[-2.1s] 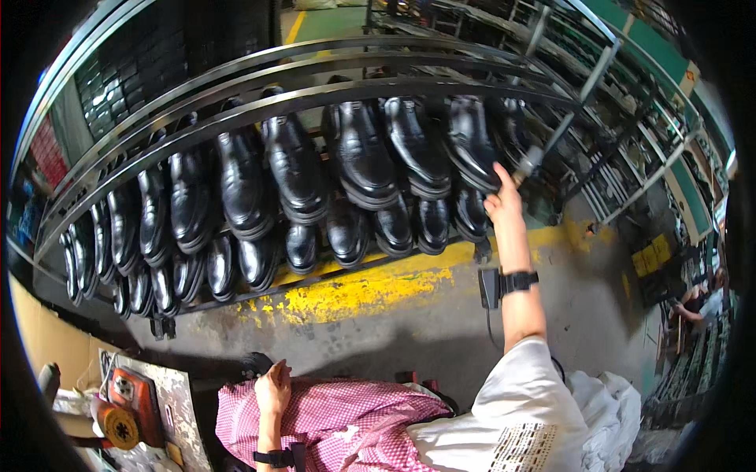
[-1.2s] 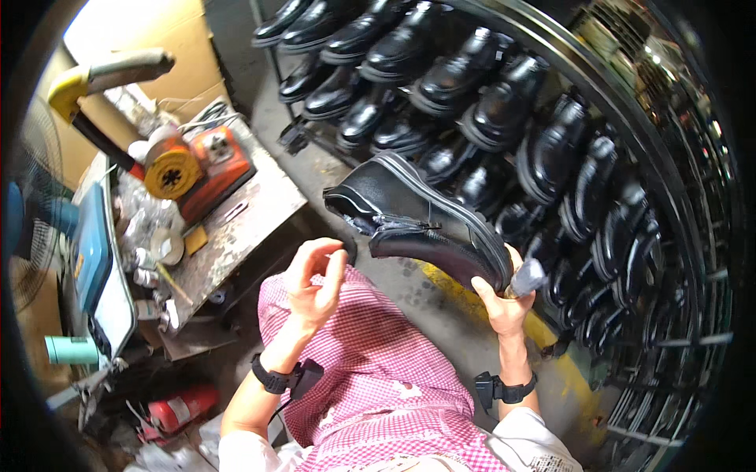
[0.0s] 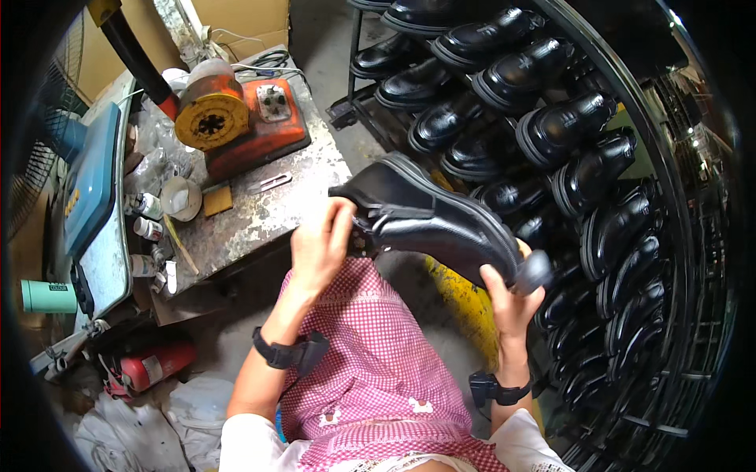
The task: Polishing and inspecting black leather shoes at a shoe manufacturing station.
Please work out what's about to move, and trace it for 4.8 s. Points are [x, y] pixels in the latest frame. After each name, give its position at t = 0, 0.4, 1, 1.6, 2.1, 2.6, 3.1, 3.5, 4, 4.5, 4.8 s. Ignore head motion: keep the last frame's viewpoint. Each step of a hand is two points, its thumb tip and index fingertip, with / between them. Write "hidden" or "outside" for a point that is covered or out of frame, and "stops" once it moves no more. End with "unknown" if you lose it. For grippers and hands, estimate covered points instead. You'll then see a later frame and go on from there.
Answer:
black leather shoe: [425, 218] [430, 169] [392, 99] outside outside outside [381, 157] [253, 261] [239, 312] [248, 298] [257, 291]
wooden-handled polish brush: [528, 276] [531, 199] [475, 99] outside outside outside [500, 192] [360, 223] [284, 176] [305, 180] [305, 180]
left hand: [348, 209]/[345, 207] [373, 265]/[372, 265] [387, 282]/[381, 282] [374, 282]/[370, 281] [370, 283]/[366, 282] [367, 282]/[364, 281] [351, 244]/[330, 221] [276, 301]/[258, 279] [253, 349]/[245, 324] [265, 338]/[255, 313] [269, 333]/[258, 309]
right hand: [488, 268]/[514, 242] [485, 206]/[498, 193] [443, 120]/[473, 103] [375, 11]/outside [369, 3]/outside [370, 7]/outside [450, 201]/[461, 191] [370, 245]/[363, 241] [314, 182]/[316, 167] [273, 103]/[290, 93] [259, 108]/[280, 88]

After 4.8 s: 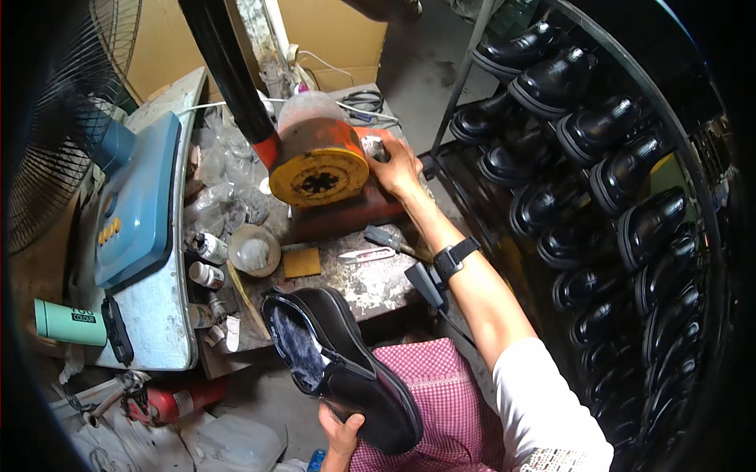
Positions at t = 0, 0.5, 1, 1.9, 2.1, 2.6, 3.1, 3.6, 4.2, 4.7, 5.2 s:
black leather shoe: [345, 368] [333, 365] [353, 369] [514, 379] [518, 383] [522, 390] [527, 364] [538, 346] [542, 349] [552, 337] [565, 364]
pink thread snips: [367, 255] [367, 255] [395, 271] [578, 370] [578, 366] [574, 357] [613, 360] [607, 381] [609, 384] [568, 404] [572, 408]
left hand: [361, 416]/[341, 384] [345, 409]/[330, 380] [395, 387]/[400, 353] [501, 403]/[504, 382] [508, 408]/[508, 386] [512, 415]/[510, 388] [518, 413]/[496, 363] [516, 404]/[497, 356] [517, 405]/[503, 356] [550, 391]/[514, 349] [564, 363]/[582, 324]
right hand: [358, 157]/[379, 136] [378, 250]/[385, 249] [408, 280]/[401, 277] [569, 377]/[578, 360] [568, 374]/[578, 357] [567, 366]/[577, 351] [607, 366]/[615, 353] [611, 388]/[619, 375] [613, 392]/[624, 386] [553, 414]/[543, 394] [561, 415]/[536, 404]

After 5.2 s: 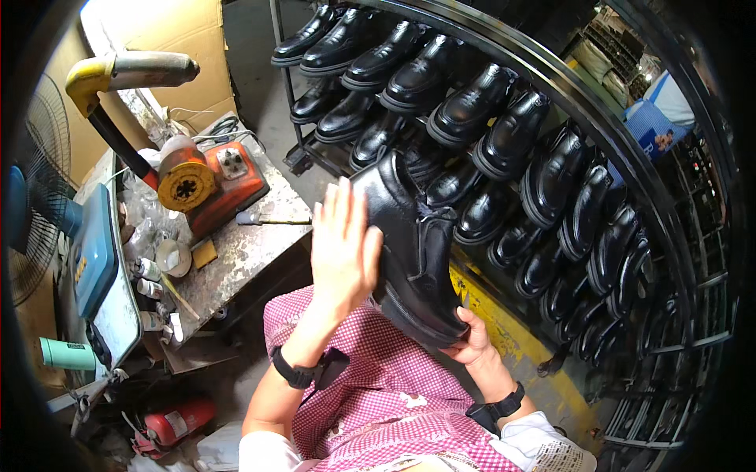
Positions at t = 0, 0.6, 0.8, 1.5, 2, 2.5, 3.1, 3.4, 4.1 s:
black leather shoe: [408, 248] [392, 251] [388, 249] [192, 288] [217, 291] [230, 282] [197, 294] [252, 213] [600, 321]
wooden-handled polish brush: [272, 221] [272, 221] [272, 221] [274, 221] [284, 196] [289, 235] [247, 232] [272, 230] hidden
pink thread snips: [466, 295] [477, 299] [471, 300] [314, 218] [334, 210] [349, 229] [277, 229] [297, 216] hidden
left hand: [373, 236]/[364, 196] [380, 257]/[311, 198] [339, 232]/[308, 198] [223, 312]/[248, 300] [248, 306]/[262, 299] [253, 295]/[269, 290] [205, 322]/[226, 309] [295, 248]/[321, 246] [435, 272]/[447, 265]
right hand: [462, 307]/[432, 306] [463, 317]/[443, 292] [465, 314]/[438, 299] [307, 229]/[313, 211] [326, 222]/[312, 202] [361, 235]/[332, 222] [276, 233]/[269, 225] [298, 222]/[298, 221] [528, 370]/[512, 349]

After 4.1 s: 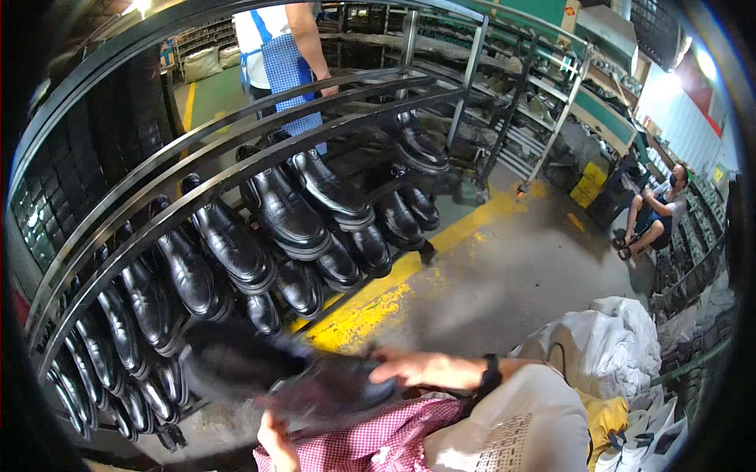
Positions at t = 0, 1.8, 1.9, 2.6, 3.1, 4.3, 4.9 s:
black leather shoe: [289, 375] [379, 156] stops
black leather shoe: [331, 189] [329, 187] [327, 188] [372, 218] [323, 341] [315, 426] [311, 422]
pink thread snips: hidden [374, 198] [372, 197] [391, 270] [402, 317] [359, 368] [358, 366]
left hand: [254, 430]/[255, 408] [284, 419]/[282, 409] [285, 420]/[282, 410] [284, 421]/[282, 411] [280, 428]/[279, 419] [257, 459]/[257, 438] [262, 442]/[258, 430]
right hand: [371, 378]/[351, 374] [356, 198]/[360, 208] [355, 196]/[361, 210] [430, 257]/[418, 259] [395, 324]/[383, 332] [358, 392]/[345, 382] [356, 388]/[346, 380]

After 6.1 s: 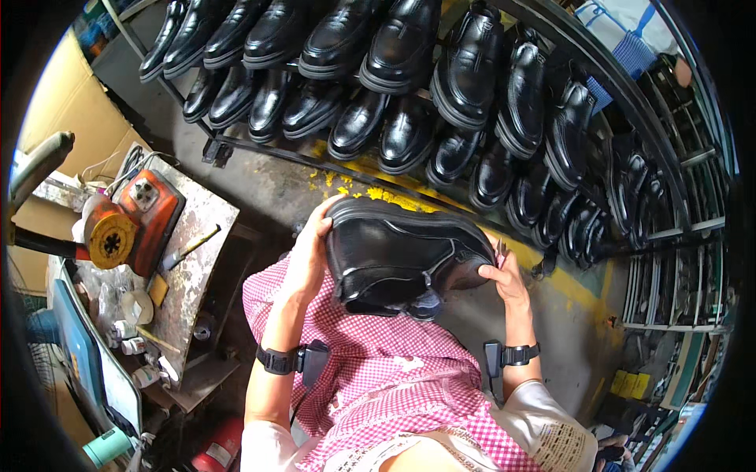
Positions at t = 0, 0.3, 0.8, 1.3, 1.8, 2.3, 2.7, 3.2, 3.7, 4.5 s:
black leather shoe: [405, 254] [390, 253] [380, 238] [397, 240] [601, 234] [621, 221] [626, 171] [636, 166] stops
black leather shoe: [569, 133] [569, 133] [569, 133] [569, 133] [569, 133] [569, 133] [569, 133] [565, 128] [589, 166] [462, 246]
pink thread snips: [500, 254] [499, 249] [489, 230] [480, 253] [585, 308] [589, 280] hidden hidden hidden hidden
left hand: [328, 217]/[342, 195] [304, 211]/[321, 197] [290, 217]/[318, 218] [300, 208]/[320, 216] [353, 219]/[355, 215] [361, 207]/[360, 201] [354, 231]/[353, 218] [345, 252]/[343, 231] [341, 227]/[345, 224] [326, 190]/[365, 198]
right hand: [480, 271]/[477, 233] [473, 264]/[474, 222] [464, 240]/[458, 230] [467, 261]/[456, 251] [580, 304]/[572, 278] [587, 265]/[581, 260] [610, 189]/[593, 194] [560, 164]/[560, 163] [556, 224]/[564, 215] [520, 295]/[505, 255]

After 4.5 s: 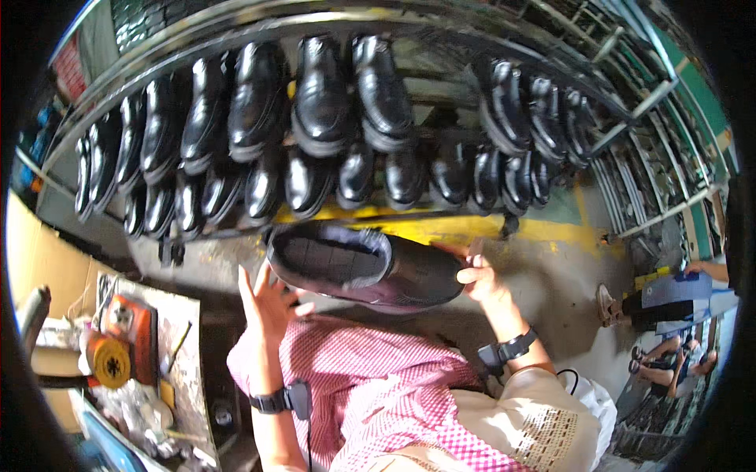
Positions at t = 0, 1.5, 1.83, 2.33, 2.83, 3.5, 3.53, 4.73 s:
black leather shoe: [366, 267] [491, 164] [463, 111] [478, 93] [478, 93] [478, 93] [478, 93] hidden
black leather shoe: [382, 92] [382, 92] [382, 92] [382, 92] [388, 113] [235, 290] [223, 296] [240, 451]
wooden-handled polish brush: [176, 349] [176, 349] [176, 349] hidden hidden hidden hidden [171, 364]
pink thread snips: hidden [523, 241] [505, 168] [411, 149] [430, 166] hidden hidden [190, 371]
left hand: [242, 267]/[281, 257] [285, 287]/[288, 275] [290, 294]/[294, 284] [285, 294]/[288, 286] [283, 296]/[286, 287] [249, 322]/[253, 289] [239, 331]/[242, 298] [261, 466]/[261, 448]
right hand: [462, 278]/[434, 247] [503, 238]/[495, 238] [481, 159]/[479, 163] [406, 144]/[392, 165] [408, 162]/[408, 176] [342, 317]/[319, 297] [329, 323]/[307, 304] [186, 363]/[175, 359]

